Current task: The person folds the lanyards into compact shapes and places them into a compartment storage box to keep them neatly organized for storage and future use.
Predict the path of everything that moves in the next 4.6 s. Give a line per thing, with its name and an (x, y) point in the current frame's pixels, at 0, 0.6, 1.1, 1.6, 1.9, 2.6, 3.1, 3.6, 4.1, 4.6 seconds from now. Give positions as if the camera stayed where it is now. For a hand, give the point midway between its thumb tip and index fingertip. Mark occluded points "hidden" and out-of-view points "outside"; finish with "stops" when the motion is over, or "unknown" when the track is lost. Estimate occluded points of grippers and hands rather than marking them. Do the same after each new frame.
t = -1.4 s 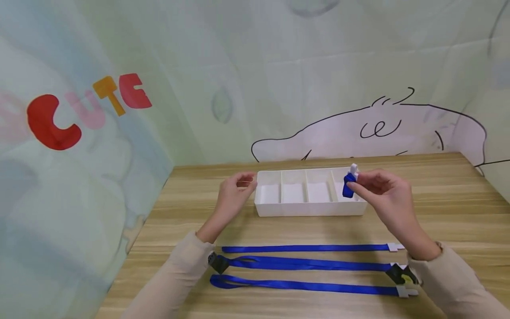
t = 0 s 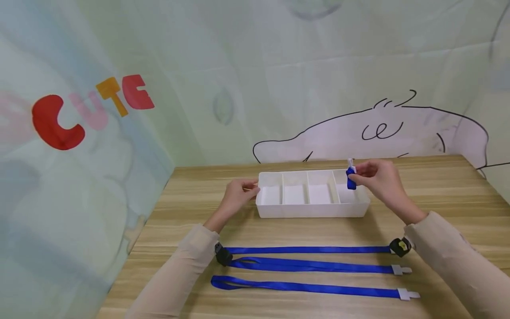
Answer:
folded blue lanyard with white clip: (351, 177) (346, 183) (346, 189) (345, 195) (343, 197) (345, 199) (352, 193) stops
right hand: (341, 175) (334, 180) (333, 186) (333, 190) (333, 190) (332, 186) (335, 178) (342, 173) (353, 176) (368, 195)

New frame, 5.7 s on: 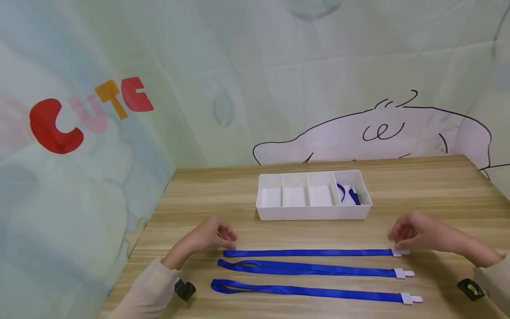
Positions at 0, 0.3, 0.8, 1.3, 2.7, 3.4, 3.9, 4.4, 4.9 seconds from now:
blue lanyard with white clip: (313, 253) (313, 253) (313, 253) (313, 252) (313, 253) (313, 252) (312, 249) (310, 244) (310, 242)
left hand: (227, 241) (227, 242) (227, 241) (229, 241) (223, 249) (220, 251) (219, 251) (216, 246) (216, 242)
right hand: (380, 241) (380, 246) (381, 246) (380, 246) (382, 252) (382, 251) (383, 248) (382, 243) (382, 241)

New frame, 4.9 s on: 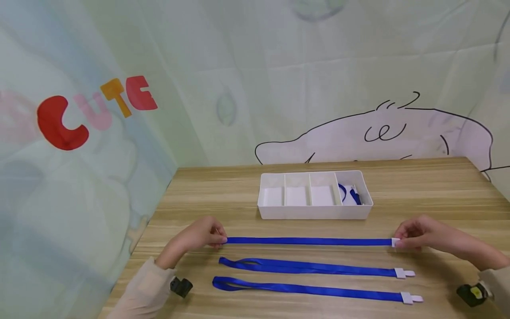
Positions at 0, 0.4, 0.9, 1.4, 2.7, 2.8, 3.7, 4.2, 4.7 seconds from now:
blue lanyard with white clip: (311, 241) (311, 238) (311, 234) (310, 229) (310, 231) (311, 232) (312, 239) stops
left hand: (217, 240) (218, 237) (217, 232) (215, 223) (226, 213) (229, 213) (254, 210) (267, 210) (284, 209)
right hand: (383, 241) (384, 237) (385, 234) (385, 230) (374, 226) (373, 225) (351, 221) (343, 218) (329, 213)

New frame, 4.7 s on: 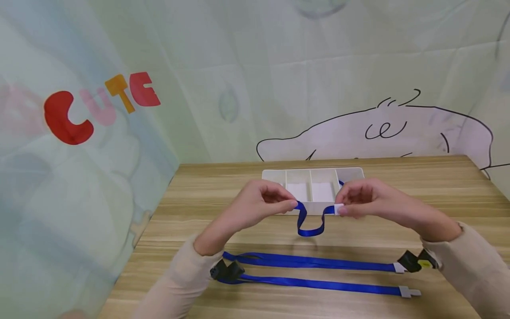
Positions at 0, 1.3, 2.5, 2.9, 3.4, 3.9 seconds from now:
blue lanyard with white clip: (311, 232) (310, 218) (307, 217) (298, 223) stops
left hand: (285, 204) (300, 202) (301, 202) stops
right hand: (329, 208) (309, 202) stops

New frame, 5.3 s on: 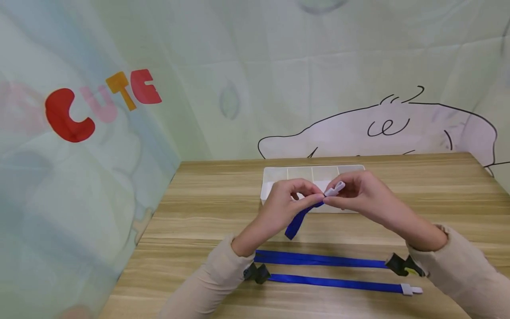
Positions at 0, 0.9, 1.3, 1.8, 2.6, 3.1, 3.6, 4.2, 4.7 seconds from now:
blue lanyard with white clip: (302, 216) (325, 213) (335, 207) (341, 201) (350, 198) (349, 200) (349, 202) (348, 201) (344, 198)
left hand: (313, 195) (307, 216) (306, 232) (299, 223) (295, 213) (289, 216) (287, 211) (285, 210) (282, 203)
right hand: (315, 199) (333, 194) (343, 187) (364, 184) (383, 184) (382, 189) (380, 193) (379, 193) (374, 192)

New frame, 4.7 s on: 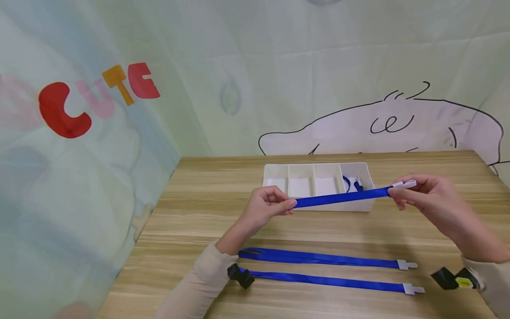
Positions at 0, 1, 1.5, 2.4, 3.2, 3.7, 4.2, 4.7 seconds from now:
blue lanyard with white clip: (347, 197) (341, 203) (340, 200) (329, 190) (329, 185) stops
left hand: (283, 202) (290, 195) (300, 191) (312, 187) stops
right hand: (377, 191) (358, 191) (348, 189) (322, 188) (319, 185) (318, 188) stops

